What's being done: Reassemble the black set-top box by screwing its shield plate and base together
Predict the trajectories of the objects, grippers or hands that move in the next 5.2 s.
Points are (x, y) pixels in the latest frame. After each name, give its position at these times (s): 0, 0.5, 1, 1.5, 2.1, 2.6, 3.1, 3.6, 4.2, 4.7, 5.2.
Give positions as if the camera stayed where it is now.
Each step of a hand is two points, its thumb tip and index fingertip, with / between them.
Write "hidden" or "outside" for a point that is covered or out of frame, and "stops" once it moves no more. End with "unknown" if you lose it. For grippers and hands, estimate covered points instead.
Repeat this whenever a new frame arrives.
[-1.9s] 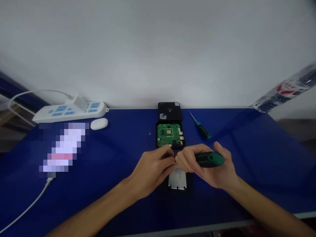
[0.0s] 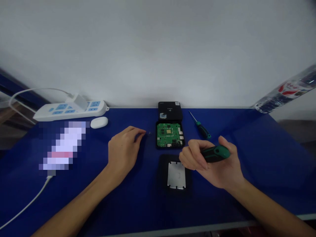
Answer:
green and black screwdriver: (213, 154) (212, 154) (208, 153) (211, 145) (209, 151) (190, 135) (198, 123) (193, 131) (194, 130) (193, 130) (190, 128)
left hand: (143, 131)/(146, 133) (141, 134)/(145, 131) (143, 134)/(148, 132) (144, 133)/(147, 132) (147, 133)/(151, 130) (156, 141)/(161, 139) (165, 154)/(171, 153) (168, 157)/(173, 154) (172, 163)/(176, 157) (172, 163)/(176, 159) (173, 168)/(178, 163)
right hand: (223, 128)/(208, 168) (222, 128)/(208, 169) (222, 128)/(208, 169) (231, 121)/(212, 164) (219, 119)/(200, 147) (195, 135)/(188, 123) (197, 126)/(201, 118) (194, 129)/(196, 129) (192, 127)/(193, 129) (193, 130)/(195, 128) (196, 125)/(195, 130)

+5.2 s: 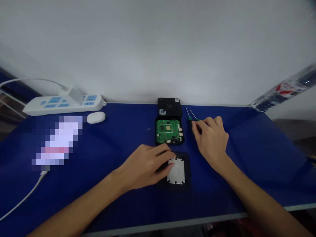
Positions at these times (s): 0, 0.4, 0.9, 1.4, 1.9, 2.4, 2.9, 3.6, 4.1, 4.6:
green and black screwdriver: (196, 119) (196, 119) (199, 121) (208, 118) (200, 124) (204, 118) (210, 118) (211, 122) (216, 110) (213, 116)
left hand: (172, 163)/(177, 158) (174, 176)/(180, 156) (176, 181)/(178, 158) (177, 183)/(178, 159) (177, 185)/(178, 158) (175, 184)/(176, 158) (173, 179)/(174, 157) (173, 180)/(173, 158) (173, 165)/(173, 152) (155, 177)/(180, 175)
right hand: (195, 121)/(194, 127) (201, 120)/(203, 114) (200, 121)/(203, 126) (210, 113)/(206, 119) (192, 122)/(200, 125) (205, 115)/(203, 123) (209, 112)/(207, 116) (210, 109)/(205, 121) (217, 113)/(214, 109) (210, 118)/(206, 117)

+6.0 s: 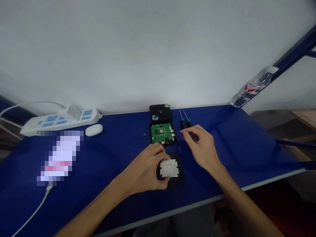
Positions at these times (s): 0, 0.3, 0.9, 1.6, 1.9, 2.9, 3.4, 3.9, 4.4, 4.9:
silver metal shield plate: (169, 169) (171, 166) (162, 157) (137, 149) (139, 149) (164, 152) (166, 148) (168, 147) (168, 148) (167, 150)
left hand: (166, 176)/(172, 164) (166, 174)/(172, 158) (164, 164)/(170, 148) (137, 152)/(139, 142) (139, 154)/(141, 143) (162, 158)/(167, 143) (160, 143)/(163, 150) (162, 153)/(167, 149) (161, 154)/(165, 152) (171, 164)/(168, 140)
right hand: (186, 131)/(181, 133) (181, 151)/(177, 155) (168, 153)/(168, 164) (177, 157)/(171, 159) (180, 169)/(177, 158) (173, 147)/(169, 151) (175, 145)/(173, 149) (177, 143)/(174, 146) (176, 144)/(173, 148) (173, 147)/(172, 155)

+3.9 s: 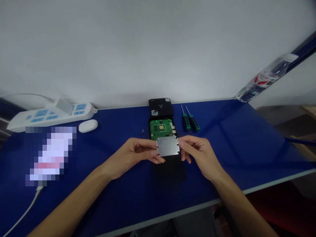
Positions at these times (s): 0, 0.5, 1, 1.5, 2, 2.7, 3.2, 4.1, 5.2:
silver metal shield plate: (168, 146) (168, 148) (166, 150) (166, 160) (168, 152) (168, 149) (181, 159) (167, 165) (168, 165)
left hand: (161, 153)/(166, 148) (160, 154)/(164, 151) (170, 167)/(168, 139) (172, 169)/(171, 149) (169, 162)/(167, 139) (168, 162)/(164, 142) (155, 146)/(160, 135) (158, 155)/(160, 158) (93, 126)/(100, 119)
right hand: (178, 142)/(174, 145) (177, 144)/(173, 147) (174, 146)/(172, 156) (174, 149)/(171, 154) (176, 145)/(172, 147) (172, 162)/(169, 139) (173, 174)/(176, 150) (168, 173)/(162, 161) (174, 172)/(167, 162)

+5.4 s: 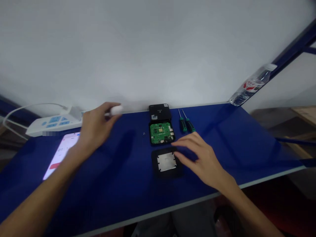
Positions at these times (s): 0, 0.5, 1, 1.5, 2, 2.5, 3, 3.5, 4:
white oval earbud case: (116, 110) (202, 105) (201, 100) (191, 93) (192, 97) (193, 95) (192, 96) (194, 94) (198, 97)
left hand: (124, 115)/(125, 107) (203, 100)/(208, 102) (202, 104)/(204, 96) (192, 93)/(191, 95) (192, 94)/(193, 99) (188, 88)/(189, 95) (191, 91)/(192, 91) (194, 92)/(196, 90) (196, 98)/(198, 97)
right hand: (178, 152)/(173, 146) (205, 104)/(202, 106) (206, 91)/(198, 101) (190, 97)/(195, 92) (193, 93)/(193, 97) (196, 95)/(197, 98) (194, 95)/(196, 94) (194, 95)/(197, 96) (201, 98)/(203, 97)

